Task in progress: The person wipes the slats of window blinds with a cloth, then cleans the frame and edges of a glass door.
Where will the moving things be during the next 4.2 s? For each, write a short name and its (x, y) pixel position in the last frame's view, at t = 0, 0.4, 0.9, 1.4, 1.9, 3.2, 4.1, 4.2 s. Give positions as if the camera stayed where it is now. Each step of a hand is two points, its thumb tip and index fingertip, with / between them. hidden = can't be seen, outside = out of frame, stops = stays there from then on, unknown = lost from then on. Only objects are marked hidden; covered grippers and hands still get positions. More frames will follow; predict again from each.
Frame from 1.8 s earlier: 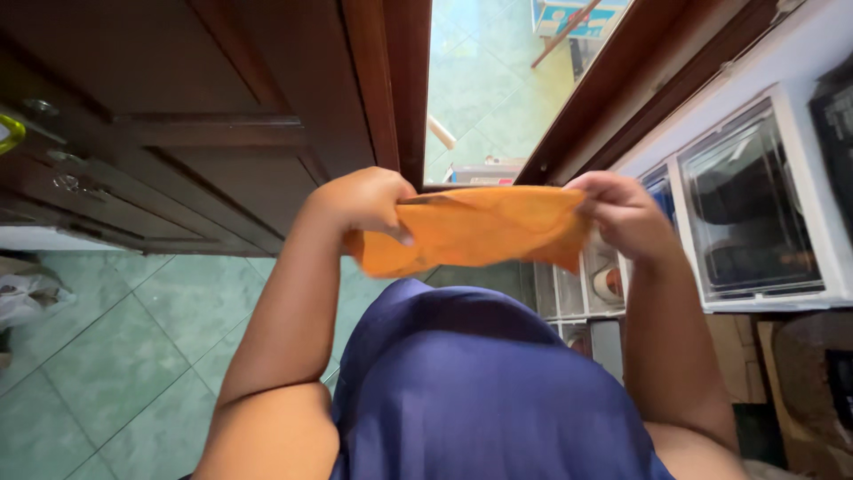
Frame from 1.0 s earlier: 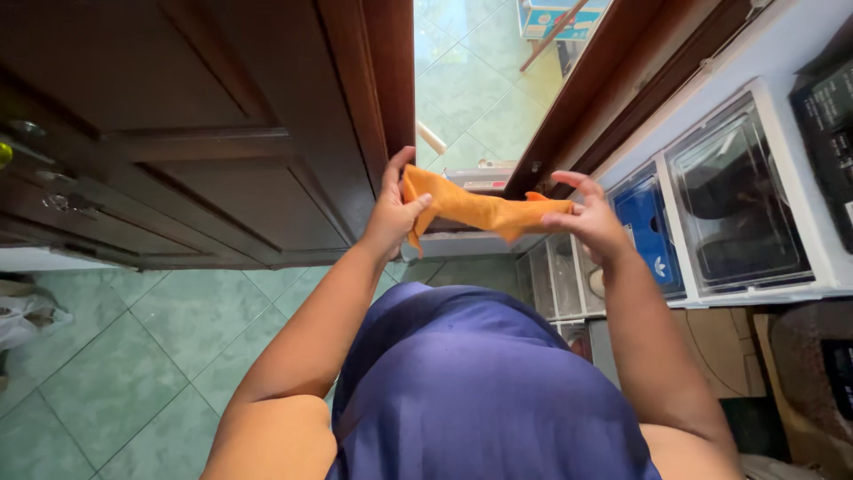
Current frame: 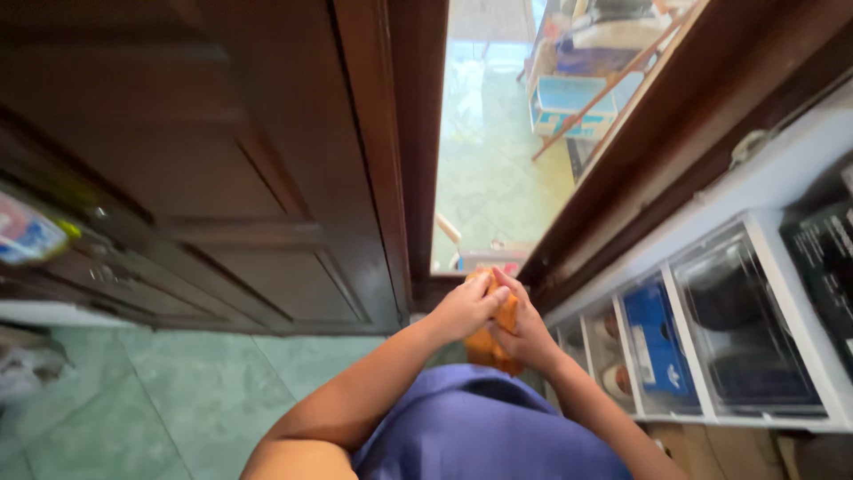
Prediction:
orange cleaning cloth: (496, 327) (502, 52) (456, 155) outside (456, 171) (444, 124) (432, 136) (447, 15)
left hand: (502, 287)/(509, 282) (395, 133)/(378, 78) (402, 112)/(389, 64) (387, 97)/(374, 46) (394, 94)/(382, 41) (388, 96)/(381, 46) (370, 108)/(353, 56) (367, 106)/(354, 56)
right hand: (489, 322)/(497, 270) (511, 92)/(508, 26) (433, 165)/(426, 143) outside (435, 181)/(426, 173) (426, 148)/(423, 136) (441, 151)/(441, 139) (421, 79)/(446, 41)

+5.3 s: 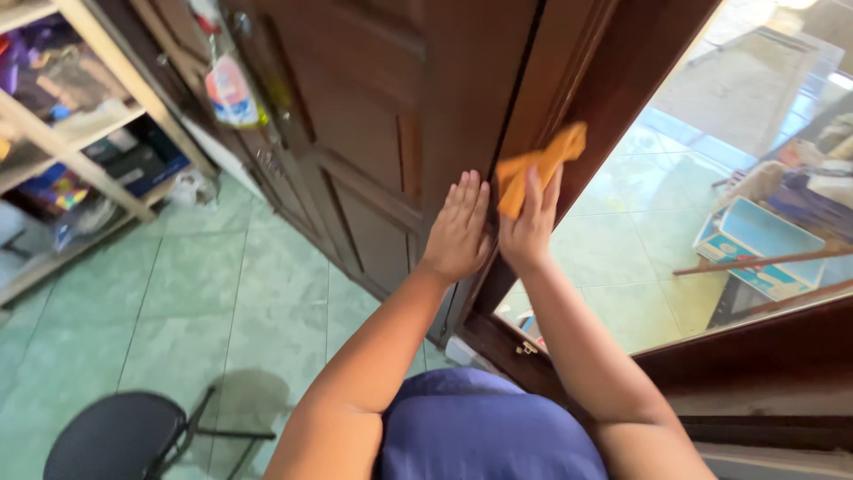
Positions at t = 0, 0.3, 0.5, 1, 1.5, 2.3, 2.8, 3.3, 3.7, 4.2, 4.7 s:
orange cleaning cloth: (536, 165) (589, 130) (573, 49) (596, 143) (522, 210) (549, 196) (570, 163) (595, 107) (548, 226) (525, 280) (526, 245)
left hand: (487, 222)/(484, 181) (512, 232)/(478, 178) (511, 229)/(469, 175) (511, 233)/(468, 188) (503, 223)/(468, 184) (512, 242)/(478, 188) (514, 243)/(474, 195) (505, 241)/(464, 196) (502, 242)/(459, 192) (498, 253)/(459, 206) (495, 256)/(458, 207)
right hand: (509, 198)/(532, 166) (568, 163)/(595, 143) (526, 107)/(572, 60) (572, 180)/(600, 155) (504, 226)/(526, 202) (539, 218)/(548, 197) (551, 206)/(544, 174) (576, 152)/(585, 120) (539, 241)/(527, 237) (517, 295)/(505, 285) (518, 271)/(508, 250)

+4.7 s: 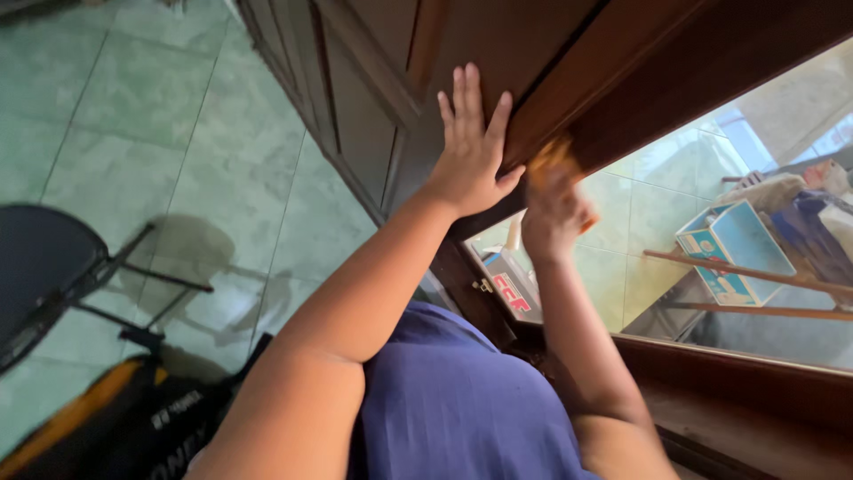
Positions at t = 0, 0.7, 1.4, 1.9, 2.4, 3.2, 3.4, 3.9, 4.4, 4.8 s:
orange cleaning cloth: (557, 171) (541, 213) (562, 188) (674, 91) outside (647, 149) (645, 156) (608, 157) outside (588, 158)
left hand: (524, 172)/(511, 93) (518, 184)/(504, 115) (533, 158)/(514, 82) (558, 141)/(604, 41) (560, 144)/(615, 37) (564, 145)/(616, 43) (549, 115)/(620, 42) (570, 152)/(604, 52) (564, 159)/(600, 55) (453, 229)/(485, 158)
right hand: (536, 196)/(535, 170) (521, 229)/(525, 200) (537, 201)/(527, 185) (635, 136)/(632, 92) (788, 33)/outside (615, 175)/(603, 141) (630, 162)/(628, 160) (580, 185)/(588, 154) (837, 120)/outside (563, 193)/(580, 146)

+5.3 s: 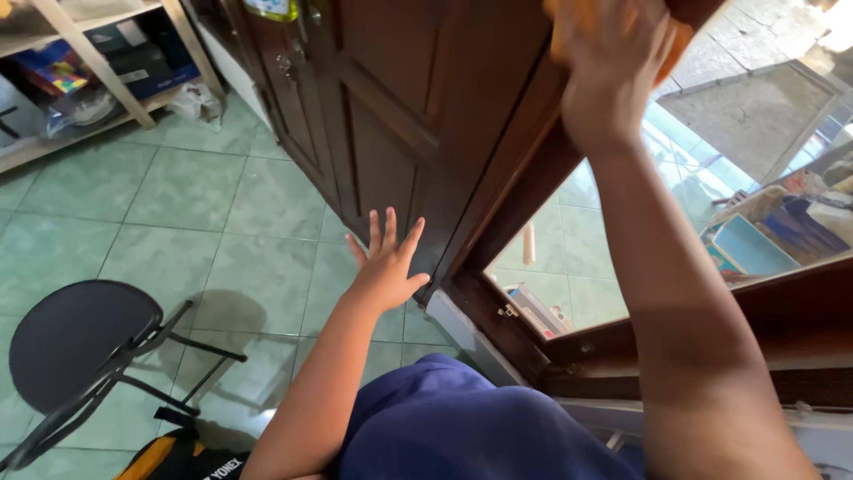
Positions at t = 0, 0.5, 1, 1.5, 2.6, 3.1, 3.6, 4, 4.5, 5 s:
orange cleaning cloth: (613, 27) (578, 35) (522, 196) (525, 178) (550, 86) (612, 51) (604, 118) (599, 111) (628, 61) (599, 129)
left hand: (426, 279)/(420, 221) (419, 285)/(420, 228) (403, 283)/(400, 229) (407, 287)/(405, 234) (413, 280)/(413, 225) (429, 264)/(430, 204) (547, 121)/(550, 29) (560, 66)/(568, 7) (558, 69)/(573, 15) (557, 72)/(570, 17)
right hand: (586, 58)/(571, 21) (575, 86)/(550, 48) (496, 216)/(482, 203) (514, 199)/(496, 172) (528, 111)/(522, 103) (585, 127)/(596, 74) (612, 161)/(611, 138) (560, 145)/(555, 114) (582, 107)/(582, 65) (592, 164)/(584, 145)

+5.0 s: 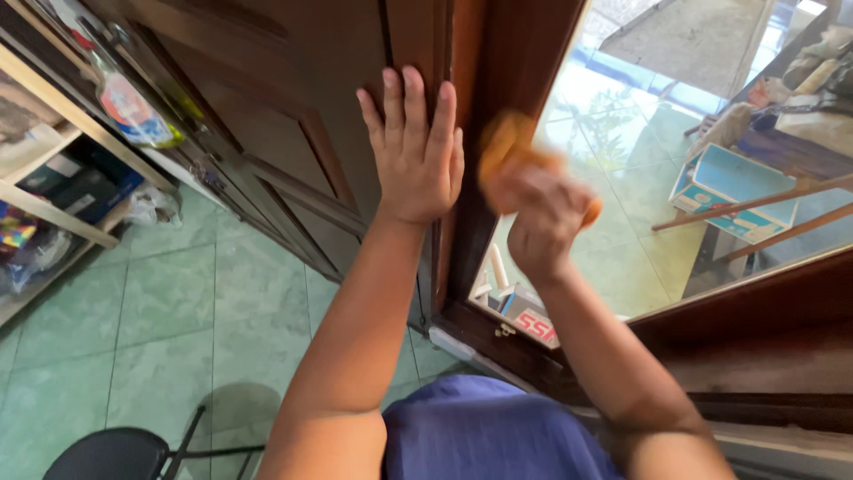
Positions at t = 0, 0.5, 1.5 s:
orange cleaning cloth: (520, 160) (510, 244) (503, 208)
right hand: (525, 194)/(510, 179) (486, 256)/(477, 252) (485, 233)/(466, 199)

